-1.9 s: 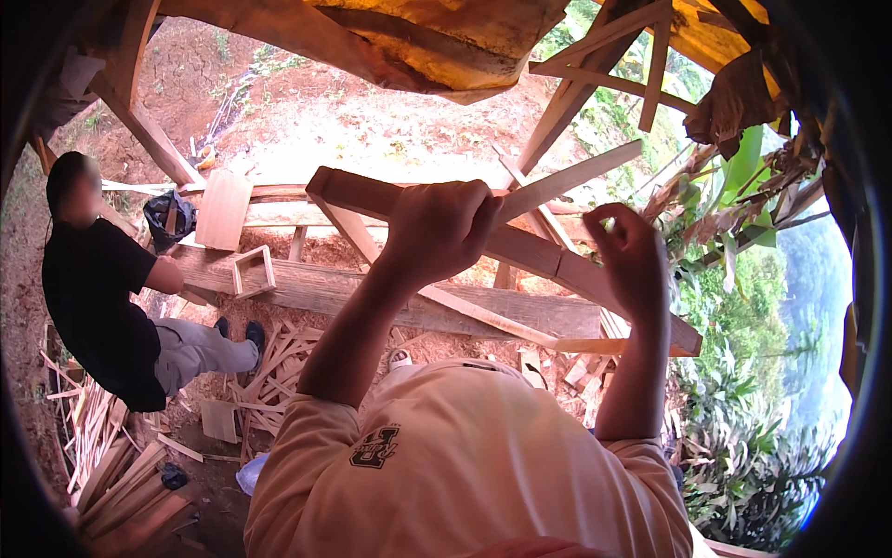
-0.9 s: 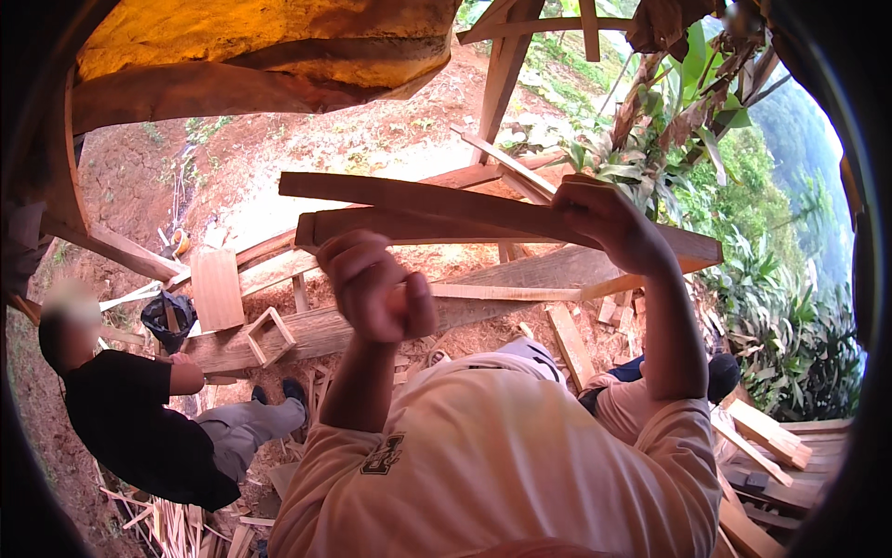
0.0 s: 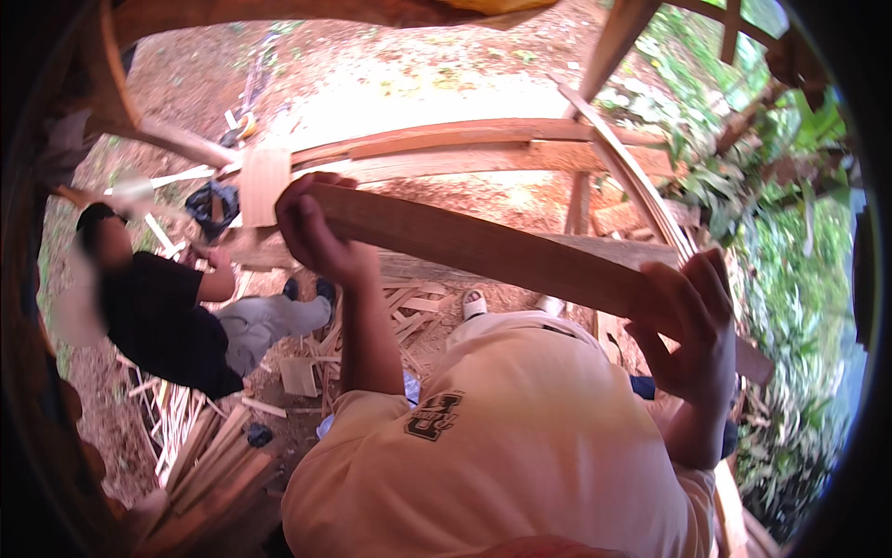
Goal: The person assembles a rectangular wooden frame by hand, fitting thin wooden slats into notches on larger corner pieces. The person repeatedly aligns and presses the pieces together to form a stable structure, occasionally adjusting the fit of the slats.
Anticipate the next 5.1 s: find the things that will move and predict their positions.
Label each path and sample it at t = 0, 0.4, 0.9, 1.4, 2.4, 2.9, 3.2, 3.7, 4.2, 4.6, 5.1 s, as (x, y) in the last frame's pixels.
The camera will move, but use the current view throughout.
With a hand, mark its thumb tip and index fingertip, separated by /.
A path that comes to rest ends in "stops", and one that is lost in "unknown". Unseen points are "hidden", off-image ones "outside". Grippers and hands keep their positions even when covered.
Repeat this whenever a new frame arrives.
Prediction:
large angular wooden frame: (557, 287) (475, 267) (473, 285) (582, 261) (590, 266) (590, 267) (590, 263) (580, 262) (526, 277) (562, 205) (530, 293)
thin wooden slat: (488, 251) (474, 235) (476, 227) (524, 274) (531, 272) (531, 274) (529, 270) (520, 264) (497, 213) (528, 167) (518, 204)
left hand: (297, 204)/(305, 180) (315, 219)/(326, 176) (337, 205)/(333, 193) (286, 215)/(306, 201) (282, 196)/(285, 193) (282, 194)/(290, 191) (286, 187)/(291, 187) (295, 182)/(296, 185) (321, 193)/(336, 163) (388, 157)/(373, 111) (408, 194)/(393, 142)
right hand: (645, 314)/(658, 272) (659, 304)/(681, 273) (665, 305)/(681, 287) (625, 331)/(648, 292) (635, 319)/(674, 299) (645, 340)/(672, 284) (646, 338)/(669, 287) (644, 344)/(667, 295) (657, 302)/(678, 273) (696, 259)/(714, 242) (667, 297)/(688, 263)

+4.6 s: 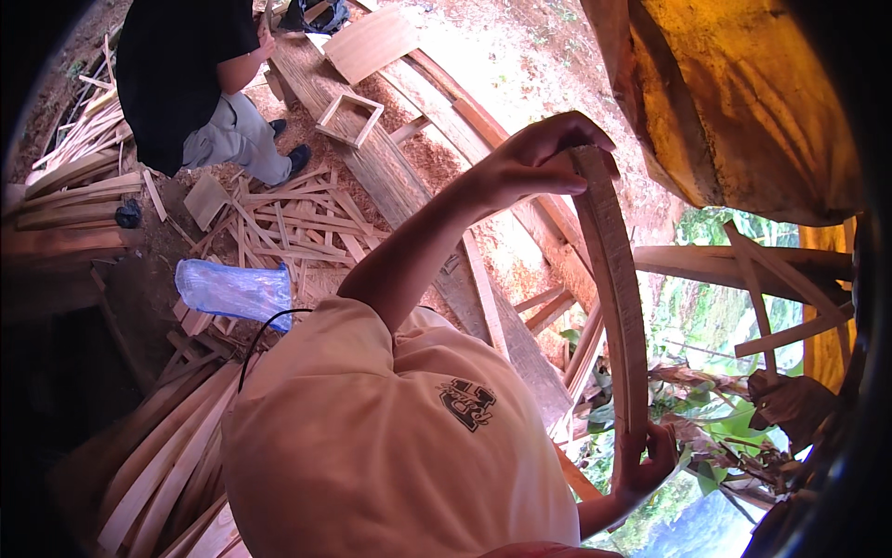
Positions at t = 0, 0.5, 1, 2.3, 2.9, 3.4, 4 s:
large angular wooden frame: (613, 335) (549, 367) (616, 389) (612, 384) (603, 392) stops
thin wooden slat: (620, 293) (597, 307) (594, 341) (592, 347) (586, 354) (585, 346) (583, 347)
left hand: (585, 192)/(610, 154) (554, 221)/(584, 180) (539, 110)/(554, 136) (542, 97)/(549, 123) (539, 90)/(545, 121) stops
right hand: (627, 431)/(642, 431) (600, 439)/(629, 431) (591, 438)/(627, 425) (590, 454)/(631, 437) (584, 462)/(625, 440) (587, 453)/(623, 432) (588, 448)/(624, 425)

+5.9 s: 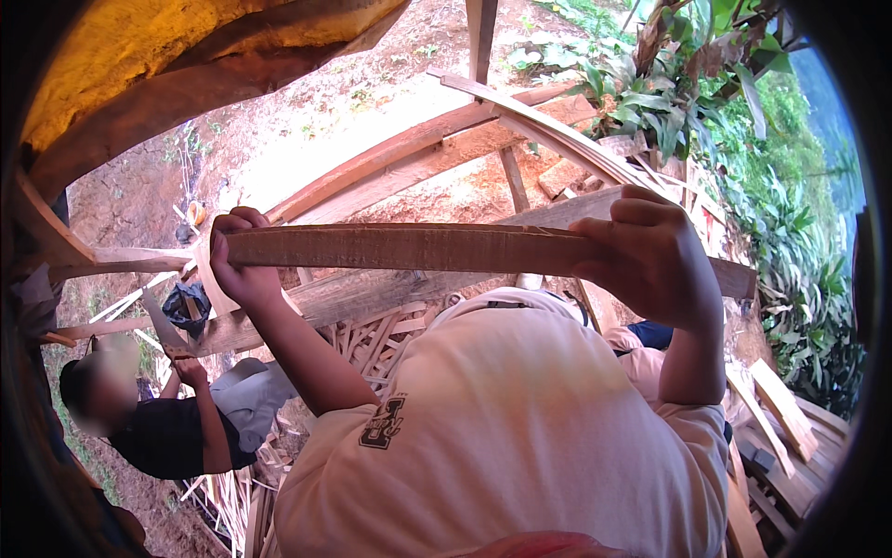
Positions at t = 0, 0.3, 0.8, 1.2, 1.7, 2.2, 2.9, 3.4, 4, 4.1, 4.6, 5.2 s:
large angular wooden frame: (516, 229) (505, 259) (443, 265) (415, 297) (419, 301) (509, 226) (519, 226) (496, 266) (531, 215) (534, 216) (532, 223) (533, 223)
thin wooden slat: (425, 248) (424, 232) (399, 225) (386, 212) (396, 205) (414, 244) (423, 245) (427, 229) (426, 232) (429, 231) (429, 239) (430, 240)
left hand: (218, 239)/(242, 227) (222, 227)/(247, 215) (228, 225)/(255, 210) (197, 245)/(266, 198) (226, 217)/(272, 193) (218, 239)/(250, 225) (210, 245)/(239, 226) (215, 229)/(244, 211) (213, 231)/(243, 216) stops
right hand: (583, 266)/(586, 235) (582, 249)/(583, 217) (595, 243)/(588, 204) (607, 222)/(597, 195) (615, 220)/(602, 192) (588, 268)/(590, 221) (580, 270)/(584, 225) (579, 249)/(582, 221) (570, 266)/(582, 227) (569, 267)/(581, 226) (574, 273)/(581, 230) (573, 275)/(582, 231)

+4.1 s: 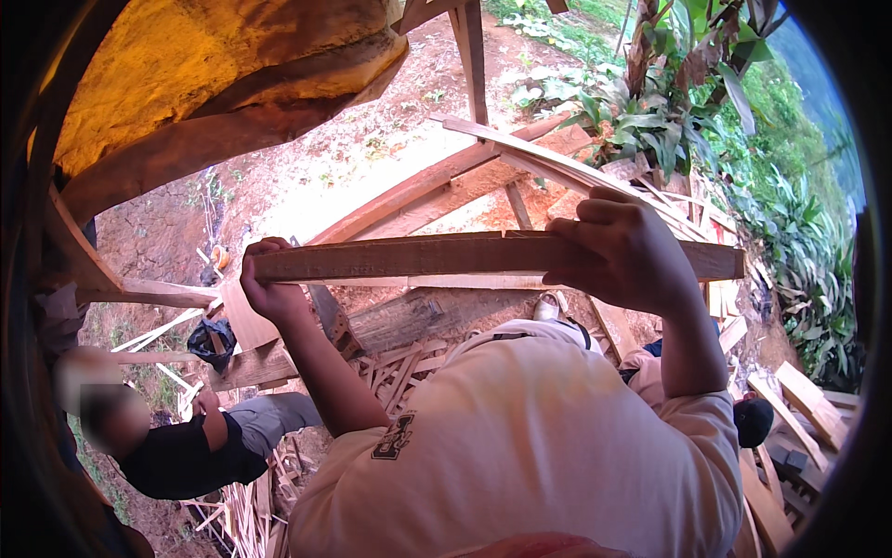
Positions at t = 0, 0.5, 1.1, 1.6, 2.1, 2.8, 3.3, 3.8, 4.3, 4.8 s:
large angular wooden frame: (523, 234) (522, 241) (522, 241) (521, 241) (522, 240) (520, 242) (518, 236) (524, 246) (535, 261) (519, 259)
thin wooden slat: (432, 255) (432, 262) (433, 262) (433, 263) (431, 261) (429, 264) (427, 259) (419, 267) (414, 278) (417, 269)
left hand: (242, 261)/(269, 249) (243, 265)/(270, 252) (245, 264)/(270, 253) (244, 265)/(270, 254) (245, 265)/(271, 253) (248, 266)/(273, 249) (301, 235)/(289, 183) (512, 293)/(474, 260) (500, 292)/(475, 268) (500, 278)/(478, 259)
right hand: (555, 274)/(563, 237) (561, 280)/(564, 241) (560, 281)/(564, 241) (562, 281)/(565, 239) (560, 278)/(563, 236) (562, 279)/(563, 240) (561, 274)/(563, 235) (564, 291)/(559, 235) (569, 276)/(559, 192) (523, 229)/(518, 228)

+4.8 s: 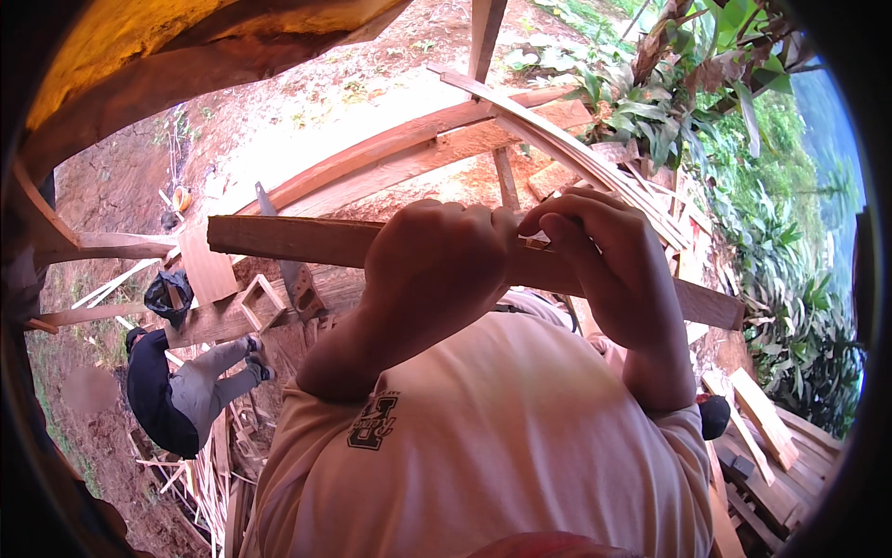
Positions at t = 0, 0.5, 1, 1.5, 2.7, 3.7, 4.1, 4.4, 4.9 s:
large angular wooden frame: (532, 252) (528, 263) (532, 264) (532, 264) (555, 261) (555, 262) (551, 263) (538, 258) (546, 264)
left hand: (502, 265)/(482, 242) (498, 261)/(477, 243) (504, 256)/(480, 243) (499, 250)/(476, 242) (492, 238)/(483, 235) (490, 236)/(483, 235) (494, 243)/(481, 237) (492, 247)/(473, 235) (492, 238)/(482, 238)
right hand: (550, 224)/(541, 220) (537, 231)/(538, 228) (526, 232)/(537, 228) (516, 227)/(549, 240) (548, 225)/(541, 221) (546, 228)/(545, 226) (540, 234)/(536, 230) (529, 224)/(533, 221) (536, 228)/(537, 225)

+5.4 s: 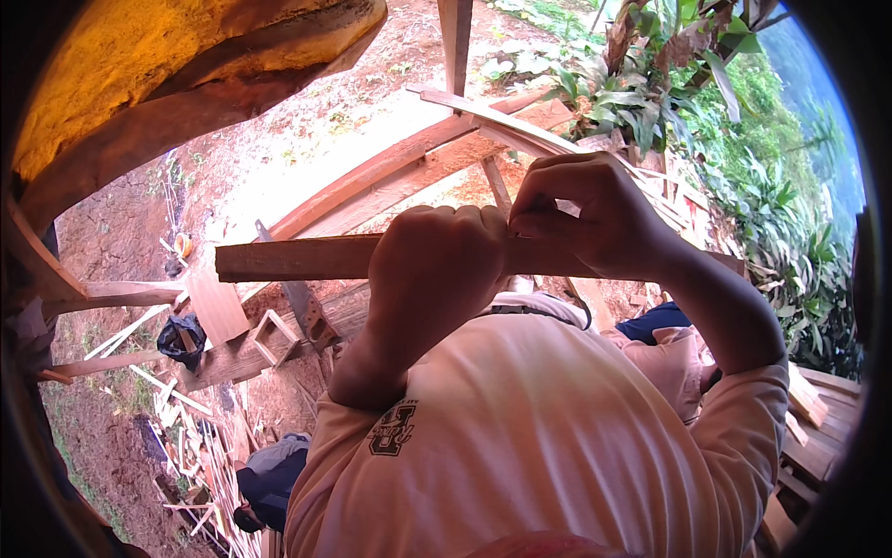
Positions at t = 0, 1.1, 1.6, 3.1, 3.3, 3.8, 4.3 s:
large angular wooden frame: (537, 257) (546, 236) (585, 222) (521, 211) (509, 202) (511, 220) (527, 193)
thin wooden slat: (411, 255) (413, 260) (390, 234) (660, 201) (624, 297) (627, 305) (623, 230)
left hand: (481, 241)/(473, 244) (497, 250)/(477, 241) (513, 249)/(492, 223) (230, 238)/(240, 215) (217, 237)/(234, 213) (267, 195)/(274, 181) (475, 209)/(452, 168)
right hand: (527, 210)/(527, 206) (547, 141)/(549, 144) (586, 260)/(607, 214) (565, 328)/(559, 304) (494, 331)/(473, 322) (473, 319)/(451, 304) (471, 235)/(434, 256)

